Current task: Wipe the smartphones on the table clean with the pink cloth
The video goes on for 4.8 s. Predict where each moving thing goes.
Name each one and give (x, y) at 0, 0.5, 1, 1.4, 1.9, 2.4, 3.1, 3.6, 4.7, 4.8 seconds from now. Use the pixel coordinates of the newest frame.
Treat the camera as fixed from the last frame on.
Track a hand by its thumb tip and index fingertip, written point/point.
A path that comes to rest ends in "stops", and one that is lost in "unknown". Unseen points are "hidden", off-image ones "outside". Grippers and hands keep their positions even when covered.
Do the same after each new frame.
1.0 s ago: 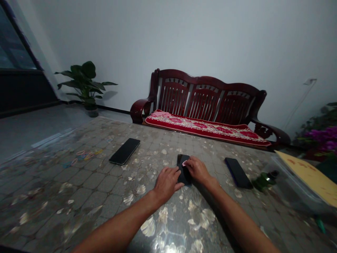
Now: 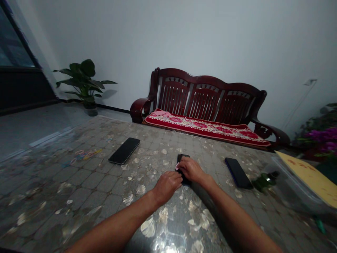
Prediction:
smartphone with iridescent blue back: (183, 170) (183, 170) (184, 170) (183, 169) (184, 169) (183, 169) (183, 169) (183, 168) (184, 162) (186, 161)
small pink cloth: (177, 167) (181, 163) (185, 164) (180, 154) (180, 157) (186, 158) (186, 166) (187, 166) (202, 165) (204, 165)
left hand: (180, 184)/(182, 182) (180, 184)/(182, 182) (181, 184)/(182, 182) (180, 184)/(181, 182) (180, 183)/(181, 182) (180, 182)/(182, 181) (179, 182)/(182, 180) (179, 183)/(182, 180) (189, 177)/(188, 176) (194, 175)/(192, 173)
right hand: (181, 166)/(176, 168) (184, 165)/(180, 166) (189, 165)/(184, 165) (183, 156)/(180, 157) (183, 157)/(179, 158) (189, 161)/(184, 163) (190, 166)/(185, 167) (187, 167)/(186, 168) (201, 161)/(199, 159) (203, 160)/(201, 158)

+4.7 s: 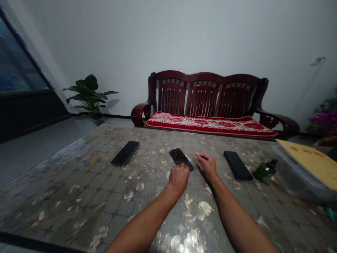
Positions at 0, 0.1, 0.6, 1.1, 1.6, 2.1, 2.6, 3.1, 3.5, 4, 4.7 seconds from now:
small pink cloth: (199, 160) (200, 160) (202, 160) (201, 160) (193, 157) (190, 158) (190, 153) (191, 153) (188, 153) (184, 155) (188, 158)
left hand: (187, 173)/(186, 172) (192, 170)/(190, 169) (177, 168)/(183, 150) (176, 166)/(174, 155) (171, 164)/(173, 156) stops
right hand: (197, 156)/(196, 155) (199, 155)/(198, 154) (200, 155)/(199, 153) (199, 154)/(198, 153) (195, 159)/(192, 158) (192, 160)/(189, 160) (192, 155)/(189, 155) (192, 155)/(190, 155) (190, 154)/(187, 155) (186, 155)/(183, 156) (190, 159)/(187, 159)

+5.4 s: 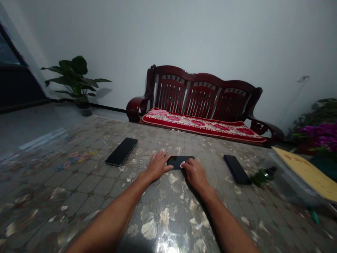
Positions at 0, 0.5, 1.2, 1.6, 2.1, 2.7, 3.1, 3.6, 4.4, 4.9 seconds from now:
small pink cloth: (183, 164) (184, 165) (190, 163) (185, 165) (183, 166) (190, 163) (186, 164) (195, 161) (196, 159) (201, 154)
left hand: (171, 167)/(171, 157) (171, 167)/(171, 157) (170, 167)/(171, 157) (171, 167)/(171, 157) (171, 167)/(171, 157) (171, 167)/(172, 157) (171, 167)/(173, 159) (173, 172)/(175, 160) (173, 174)/(176, 163) (173, 166)/(176, 162)
right hand: (186, 166)/(182, 167) (187, 166)/(183, 166) (193, 165)/(188, 166) (189, 167)/(183, 167) (187, 167)/(182, 168) (194, 165)/(188, 166) (190, 166)/(185, 166) (198, 164)/(193, 162) (197, 159)/(194, 159) (200, 153)/(197, 152)

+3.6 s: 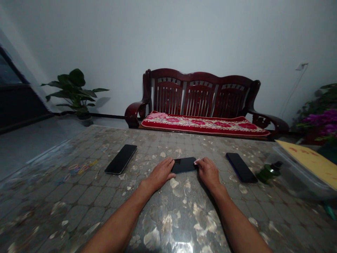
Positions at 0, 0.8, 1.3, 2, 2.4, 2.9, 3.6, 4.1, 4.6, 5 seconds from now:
smartphone with iridescent blue back: (184, 165) (184, 166) (186, 163) (182, 160) (183, 161) (184, 160) (184, 158) (179, 159) (175, 163) (176, 164)
small pink cloth: (196, 162) (197, 160) (202, 155) (184, 158) (191, 156) (199, 154) (197, 153) (196, 149) (188, 152) (191, 152)
left hand: (174, 176)/(176, 163) (174, 178)/(177, 166) (174, 169)/(176, 165) (174, 167)/(175, 165) (174, 167)/(175, 166) (172, 167)/(173, 167) (179, 164)/(177, 164) (179, 164)/(179, 165) (180, 169)/(182, 160) (181, 169)/(182, 157)
right hand: (200, 164)/(194, 163) (198, 160)/(195, 160) (200, 154)/(198, 153) (186, 162)/(181, 160) (191, 160)/(186, 158) (199, 153)/(196, 153) (197, 152)/(193, 152) (198, 152)/(192, 149) (193, 159)/(185, 154) (196, 158)/(188, 154)

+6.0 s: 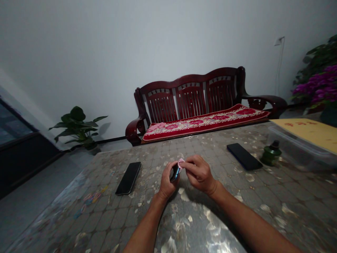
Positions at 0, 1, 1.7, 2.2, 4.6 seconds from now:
smartphone with iridescent blue back: (175, 172) (173, 171) (181, 177) (180, 177) (168, 170)
small pink cloth: (181, 162) (185, 155) (182, 161) (178, 168) (175, 174)
left hand: (182, 173)/(180, 164) (178, 170)/(180, 162) (169, 161)/(188, 164) (170, 163)/(186, 164) (160, 164)/(170, 158)
right hand: (188, 169)/(177, 166) (190, 158)/(181, 157) (185, 164)/(179, 164) (182, 173)/(175, 173) (180, 179)/(172, 177)

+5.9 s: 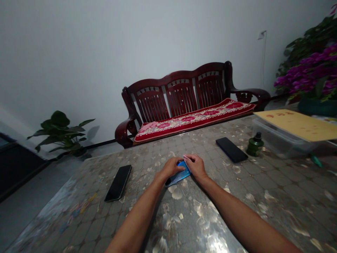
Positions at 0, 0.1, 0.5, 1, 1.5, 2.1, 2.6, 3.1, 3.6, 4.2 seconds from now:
small pink cloth: (185, 157) (186, 158) (186, 157) (186, 158) (187, 159) (185, 163) (180, 168) (166, 177) hidden hidden
left hand: (184, 169)/(186, 162) (184, 169)/(186, 161) (184, 168)/(185, 160) (185, 169)/(186, 161) (183, 172)/(183, 163) (172, 188)/(169, 170) (172, 188)/(167, 168) (172, 187)/(166, 166) stops
right hand: (185, 158)/(183, 156) (185, 158)/(183, 156) (186, 157)/(184, 156) (186, 158)/(184, 156) (186, 158)/(185, 156) (186, 165)/(185, 167) (183, 169)/(180, 171) (168, 179)/(167, 180) (167, 175)/(167, 178) (178, 171)/(176, 173)

